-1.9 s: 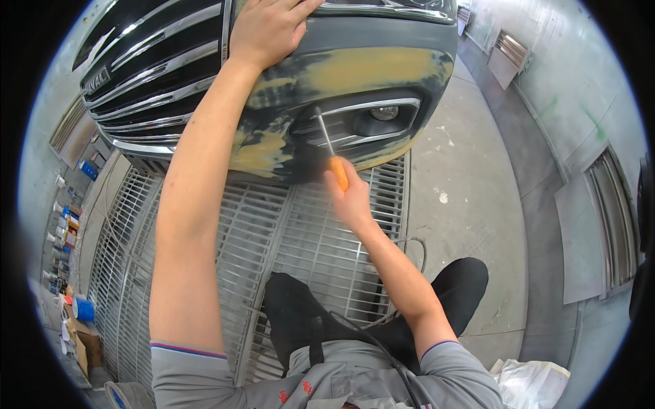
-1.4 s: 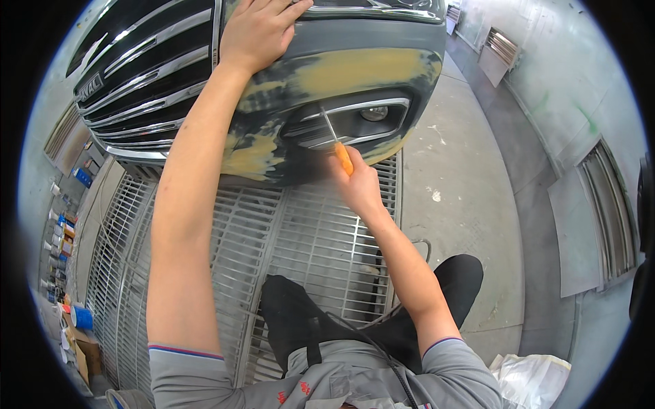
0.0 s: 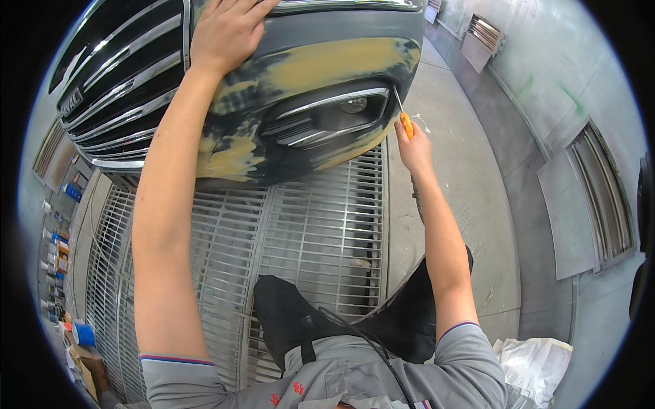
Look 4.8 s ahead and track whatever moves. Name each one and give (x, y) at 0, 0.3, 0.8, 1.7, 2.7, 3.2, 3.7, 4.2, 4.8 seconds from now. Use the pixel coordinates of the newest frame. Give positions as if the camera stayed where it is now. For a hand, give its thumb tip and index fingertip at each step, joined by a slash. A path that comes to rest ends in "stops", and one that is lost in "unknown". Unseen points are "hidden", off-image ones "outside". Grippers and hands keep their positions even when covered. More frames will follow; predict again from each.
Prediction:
orange air blow gun: (406, 124) (381, 130) (313, 159) (393, 122) (405, 139) (401, 142) (393, 150) (381, 157) (366, 165)
right hand: (396, 121)/(401, 121) (370, 133)/(376, 125) (305, 166)/(315, 156) (383, 123)/(391, 123) (399, 140)/(403, 139) (395, 142)/(398, 142) (388, 152)/(392, 150) (377, 160)/(380, 159) (360, 170)/(366, 163)

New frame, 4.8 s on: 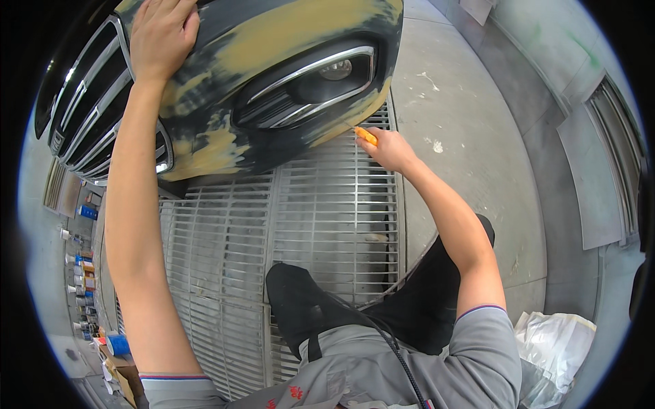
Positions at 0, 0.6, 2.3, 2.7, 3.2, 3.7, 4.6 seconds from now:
orange air blow gun: (365, 135) (351, 148) (336, 151) (340, 145) (322, 150) (299, 164) (282, 172)
right hand: (358, 141)/(365, 133) (343, 155)/(347, 146) (327, 158)/(333, 148) (331, 153)/(337, 147) (314, 160)/(318, 152) (288, 173)/(293, 160) (270, 181)/(279, 161)

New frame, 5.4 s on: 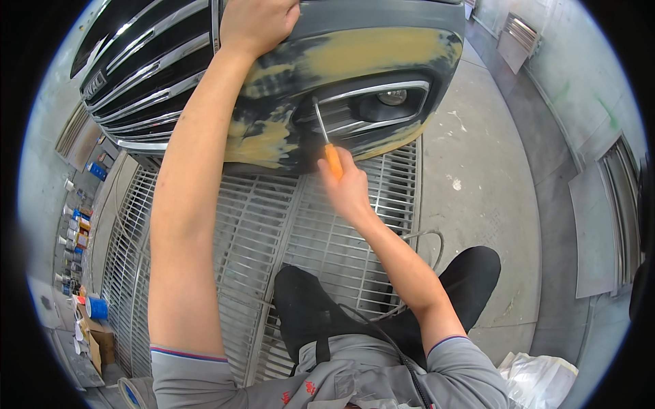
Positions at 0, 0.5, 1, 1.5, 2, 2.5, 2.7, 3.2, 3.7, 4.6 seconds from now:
orange air blow gun: (333, 160) (362, 142) (367, 141) (387, 128) (388, 129) (412, 121) (413, 119) (439, 130) (434, 147) (420, 155)
right hand: (319, 162)/(333, 149) (348, 144)/(361, 134) (353, 145)/(364, 131) (372, 128)/(376, 120) (377, 130)/(379, 123) (400, 122)/(401, 114) (405, 119)/(406, 113) (429, 130)/(427, 129) (425, 147)/(427, 152) (410, 158)/(416, 167)

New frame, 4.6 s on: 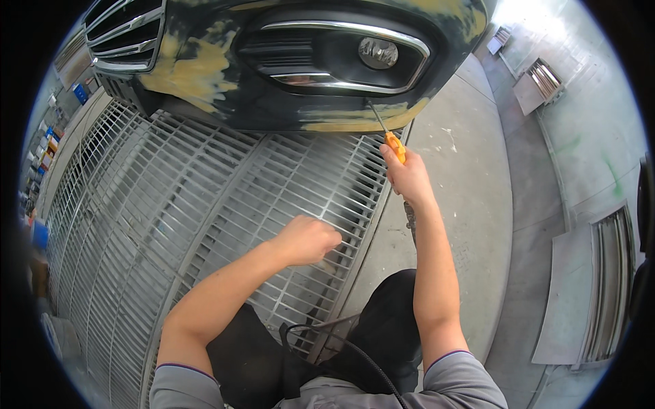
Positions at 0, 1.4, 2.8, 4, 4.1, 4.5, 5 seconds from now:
orange air blow gun: (395, 145) (326, 139) (306, 141) (301, 129) (304, 127) (304, 118) (296, 108)
left hand: (322, 245)/(322, 248) (323, 245)/(322, 244) (319, 241)/(318, 242) (319, 238)/(320, 237) stops
right hand: (381, 145)/(387, 161) (311, 144)/(318, 141) (291, 144)/(303, 134) (289, 127)/(298, 119) (289, 127)/(298, 118) (282, 128)/(292, 118) (273, 114)/(287, 100)

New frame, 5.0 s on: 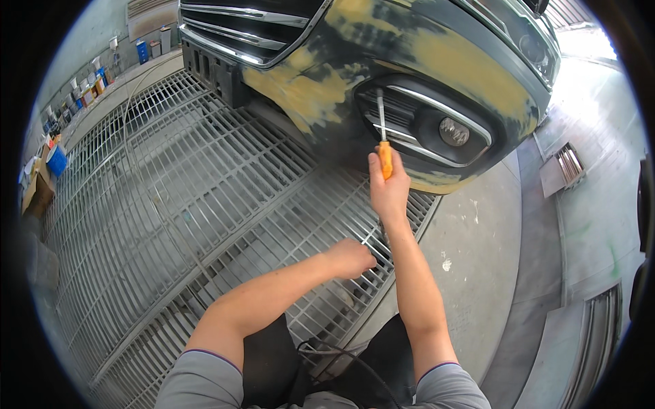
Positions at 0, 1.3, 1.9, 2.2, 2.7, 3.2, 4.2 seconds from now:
orange air blow gun: (385, 157) (427, 152) (432, 154) (447, 161) (446, 160) (437, 152) (476, 199)
right hand: (367, 156)/(377, 148) (413, 148)/(421, 143) (419, 149)/(433, 146) (434, 159)/(454, 155) (434, 159)/(444, 148) (430, 155)/(437, 140) (471, 198)/(469, 193)

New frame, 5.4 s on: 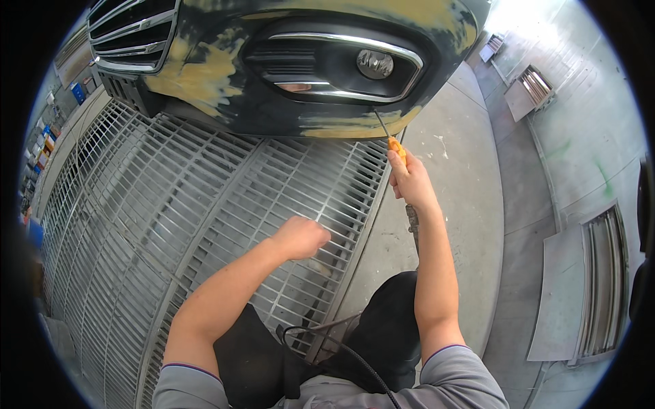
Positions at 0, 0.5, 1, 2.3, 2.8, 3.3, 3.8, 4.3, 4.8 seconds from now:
orange air blow gun: (396, 149) (408, 147) (412, 147) (375, 142) (355, 134) (365, 141) (365, 145) (367, 147) (370, 147)
left hand: (317, 243)/(314, 244) (316, 243)/(314, 244) (317, 242)/(315, 244) (316, 242)/(314, 243) (316, 241)/(314, 241) (304, 154)/(301, 149) (287, 105)/(293, 120) (292, 106)/(299, 119) (305, 106)/(311, 119)
right hand: (391, 151)/(389, 148) (401, 148)/(402, 146) (401, 146)/(400, 148) (368, 142)/(363, 151) (349, 132)/(356, 154) (359, 143)/(355, 149) (359, 149)/(354, 148) (361, 151)/(358, 145) (364, 151)/(361, 145)

